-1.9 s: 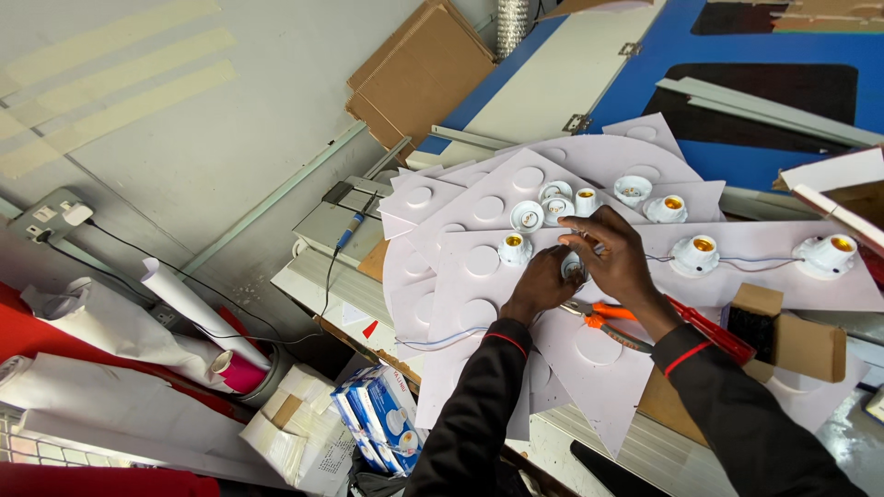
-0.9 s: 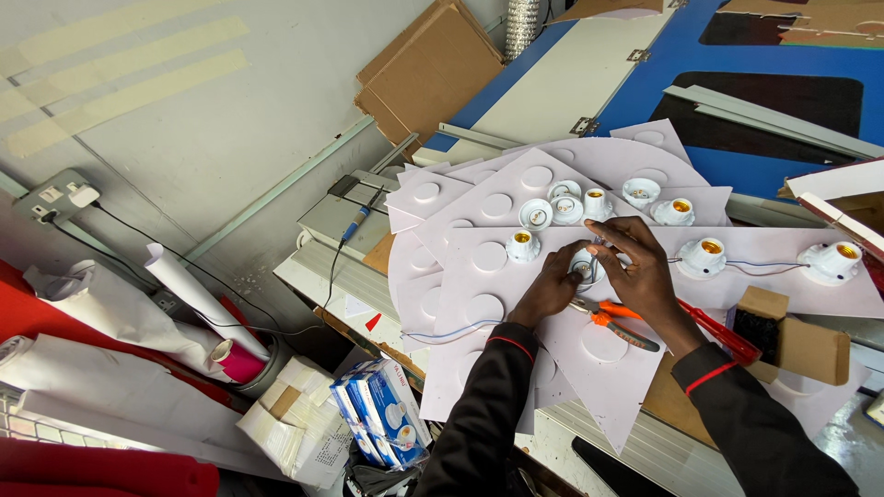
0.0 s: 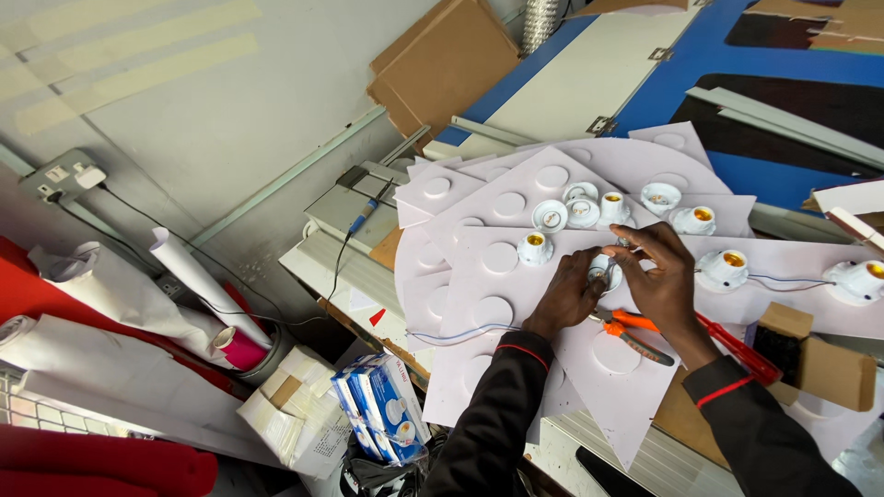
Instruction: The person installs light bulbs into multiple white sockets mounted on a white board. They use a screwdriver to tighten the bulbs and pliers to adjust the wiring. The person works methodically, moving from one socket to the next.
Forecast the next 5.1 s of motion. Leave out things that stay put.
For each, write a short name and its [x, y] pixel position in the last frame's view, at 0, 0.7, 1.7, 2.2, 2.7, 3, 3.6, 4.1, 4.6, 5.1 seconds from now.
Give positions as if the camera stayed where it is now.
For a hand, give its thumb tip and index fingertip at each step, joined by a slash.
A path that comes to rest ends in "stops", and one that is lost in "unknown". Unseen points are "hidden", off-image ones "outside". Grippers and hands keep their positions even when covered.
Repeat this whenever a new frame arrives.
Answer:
clear-handled tester screwdriver: [617, 253] [620, 251] [618, 249] [614, 256] [623, 260] [616, 255] [615, 249] [613, 252] [614, 255] [684, 245]
left hand: [604, 283]/[606, 248] [600, 286]/[603, 262] [608, 281]/[608, 263] [598, 289]/[601, 268] [598, 290]/[606, 263] [600, 286]/[609, 254] stops
right hand: [608, 246]/[612, 224] [612, 245]/[616, 227] [611, 247]/[610, 228] [605, 254]/[608, 235] [614, 256]/[617, 242] [615, 248]/[611, 228] [616, 244]/[607, 210] [610, 253]/[603, 232] [611, 252]/[608, 227] [683, 241]/[713, 209]

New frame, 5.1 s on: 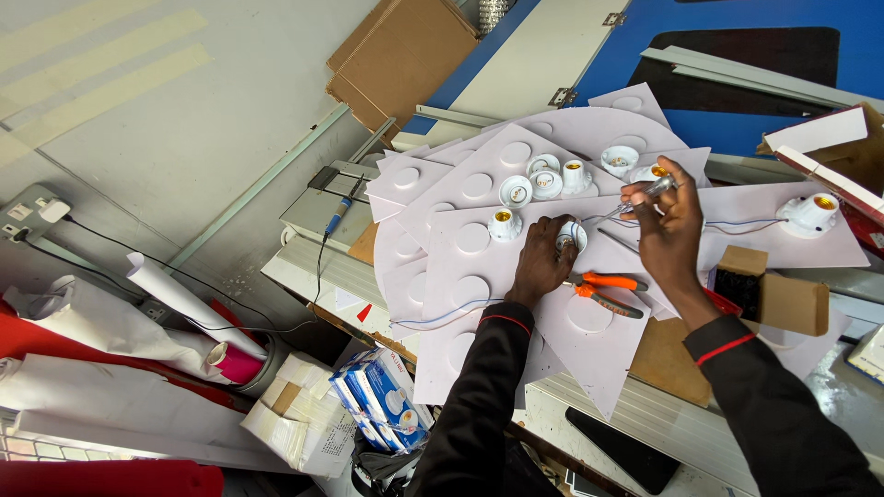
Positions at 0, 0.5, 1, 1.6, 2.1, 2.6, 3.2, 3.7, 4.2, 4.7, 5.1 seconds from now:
clear-handled tester screwdriver: [638, 199] [600, 214] [587, 210] [594, 212] [593, 214] [586, 221] [595, 218] [642, 216] [672, 201] [683, 280] [667, 283]
red-handled screwdriver: [716, 298] [716, 298] [716, 298] [716, 298] [716, 298] [716, 298] [716, 298] [716, 298] [716, 298] [663, 262] [640, 270]
left hand: [572, 248]/[573, 216] [572, 243]/[562, 217] [570, 242]/[563, 216] [570, 244]/[567, 211] [570, 246]/[568, 216] [570, 249]/[567, 219] [585, 251]/[566, 218] [566, 196]/[583, 223] [562, 200]/[582, 224] [552, 203]/[579, 218] [551, 205]/[579, 216]
right hand: [637, 195]/[661, 160] [595, 214]/[603, 200] [583, 213]/[590, 191] [583, 211]/[609, 196] [577, 215]/[608, 203] [567, 213]/[582, 198] [589, 221]/[591, 194] [629, 205]/[651, 185] [657, 197]/[663, 175] [696, 295]/[687, 267] [668, 300]/[658, 270]

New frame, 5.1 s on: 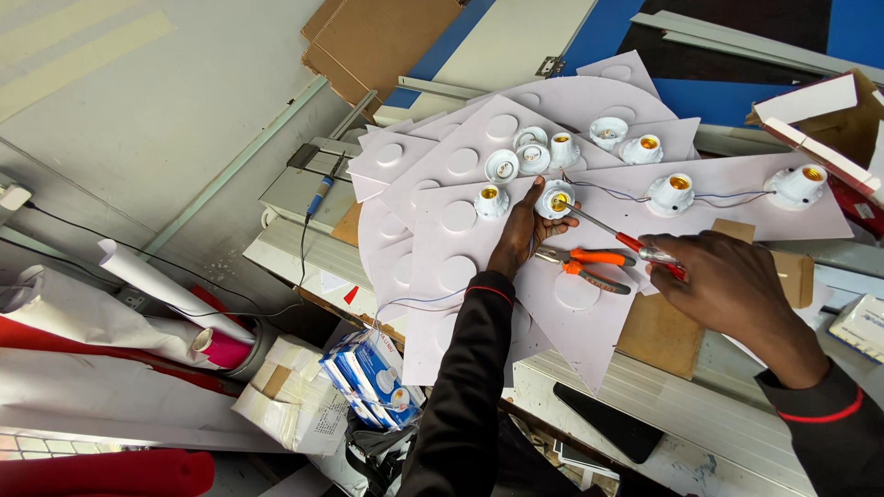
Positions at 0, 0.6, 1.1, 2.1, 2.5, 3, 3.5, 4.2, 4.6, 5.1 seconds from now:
white bulb socket: [555, 200] [562, 202] [557, 196] [621, 186] [634, 186] [663, 166] [685, 155] [684, 166] [685, 167] [692, 173]
clear-handled tester screwdriver: [656, 254] [645, 252] [638, 252] [640, 268] [666, 256] [798, 103] [707, 96] [707, 112] stops
red-handled screwdriver: [630, 242] [626, 239] [623, 234] [643, 249] [677, 260] stops
left hand: [539, 177]/[567, 189] [550, 179]/[567, 187] [547, 177]/[550, 187] [631, 187]/[639, 183] [645, 192]/[648, 188] [676, 182]/[661, 175] [694, 176]/[683, 173] [687, 191]/[678, 174] [688, 188]/[685, 177] [696, 191]/[683, 189]
right hand: [657, 272]/[647, 242] [649, 268]/[642, 240] [645, 265]/[633, 234] [634, 277]/[639, 246] [659, 268]/[655, 236] [778, 101]/[799, 55] [693, 97]/[699, 52] [704, 110]/[697, 79] [717, 112]/[700, 81] [695, 114]/[707, 75]

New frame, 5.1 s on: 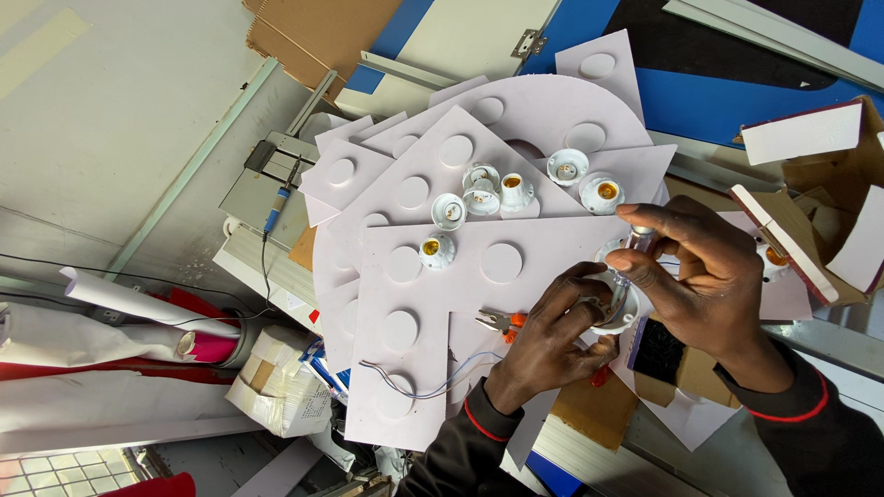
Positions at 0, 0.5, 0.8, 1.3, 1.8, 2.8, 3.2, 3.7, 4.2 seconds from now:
clear-handled tester screwdriver: [630, 260] [637, 266] [631, 274] [631, 264] [624, 268] [631, 275] [631, 272] [638, 278] [643, 271]
left hand: [613, 329]/[599, 323] [613, 331]/[607, 323] [613, 331]/[604, 323] [609, 332]/[596, 329] [613, 334]/[597, 323] [606, 331]/[589, 329] [622, 338]/[605, 329] [620, 337]/[604, 291] [630, 336]/[594, 290]
right hand: [613, 254]/[628, 213] [640, 264]/[633, 231] [657, 274]/[628, 237] [635, 265]/[630, 222] [632, 266]/[607, 231] [630, 287]/[630, 234] [621, 283]/[617, 237] [646, 290]/[624, 242] [643, 287]/[645, 231]

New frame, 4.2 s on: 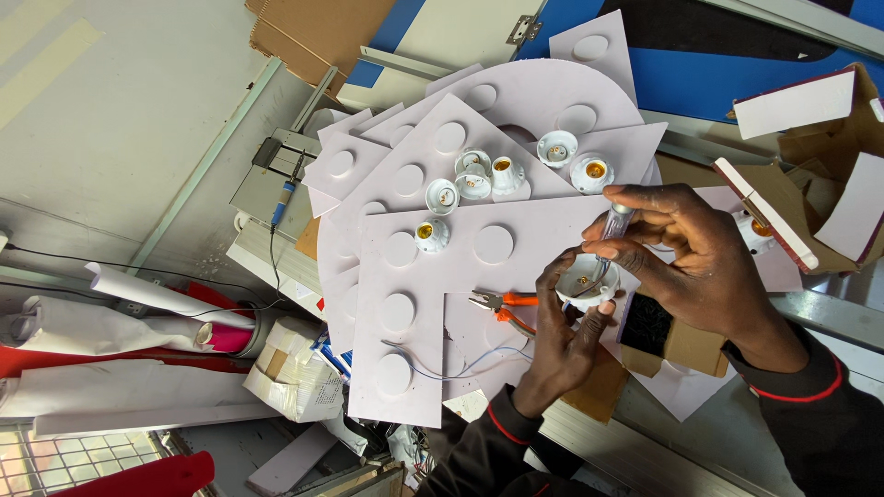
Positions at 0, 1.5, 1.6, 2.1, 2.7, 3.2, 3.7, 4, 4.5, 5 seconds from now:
clear-handled tester screwdriver: [610, 239] [627, 234] [630, 234] [631, 240] [624, 248] [624, 233] [635, 236] [634, 239] [631, 250] [625, 246]
left hand: [607, 305]/[574, 264] [608, 292]/[575, 264] [623, 322]/[580, 268] [615, 299]/[582, 267] [617, 304]/[585, 269] [621, 303]/[588, 265] [620, 302]/[587, 264] [620, 304]/[589, 264] [624, 308]/[597, 266] [623, 308]/[597, 264]
right hand: [611, 254]/[612, 200] [618, 247]/[652, 197] [619, 245]/[649, 195] [628, 249]/[648, 209] [633, 250]/[632, 214] [636, 233]/[620, 193] [637, 238]/[658, 190] [632, 238]/[646, 191] [622, 254]/[636, 216] [655, 239]/[640, 210]

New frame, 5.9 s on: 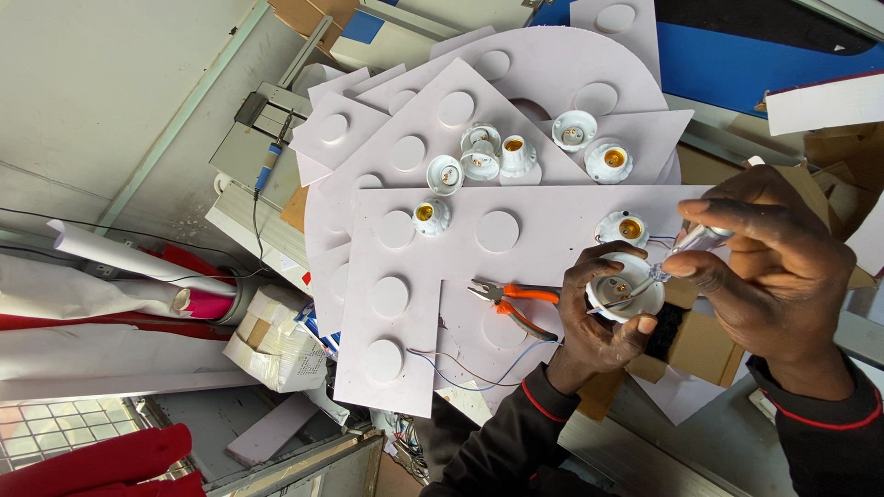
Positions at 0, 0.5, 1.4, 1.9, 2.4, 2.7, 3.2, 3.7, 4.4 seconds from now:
white bulb socket: [624, 287] [630, 291] [627, 293] [627, 294] [612, 300] [605, 297] [606, 295] [608, 302] [598, 304]
clear-handled tester screwdriver: [678, 257] [682, 257] [678, 273] [675, 269] [674, 270] [666, 265] [659, 268] [655, 274] [642, 276]
left hand: [648, 322]/[617, 269] [658, 325]/[624, 275] [647, 330]/[617, 274] [645, 330]/[615, 270] [635, 334]/[605, 282] [627, 331]/[597, 281] [629, 328]/[597, 278] [633, 335]/[601, 283] [622, 333]/[587, 290]
right hand: [664, 253]/[694, 204] [665, 268]/[695, 205] [702, 289]/[678, 226] [703, 282]/[670, 215] [679, 285]/[678, 223] [652, 286]/[671, 211] [679, 263]/[667, 230] [688, 286]/[648, 227] [633, 299]/[649, 223]

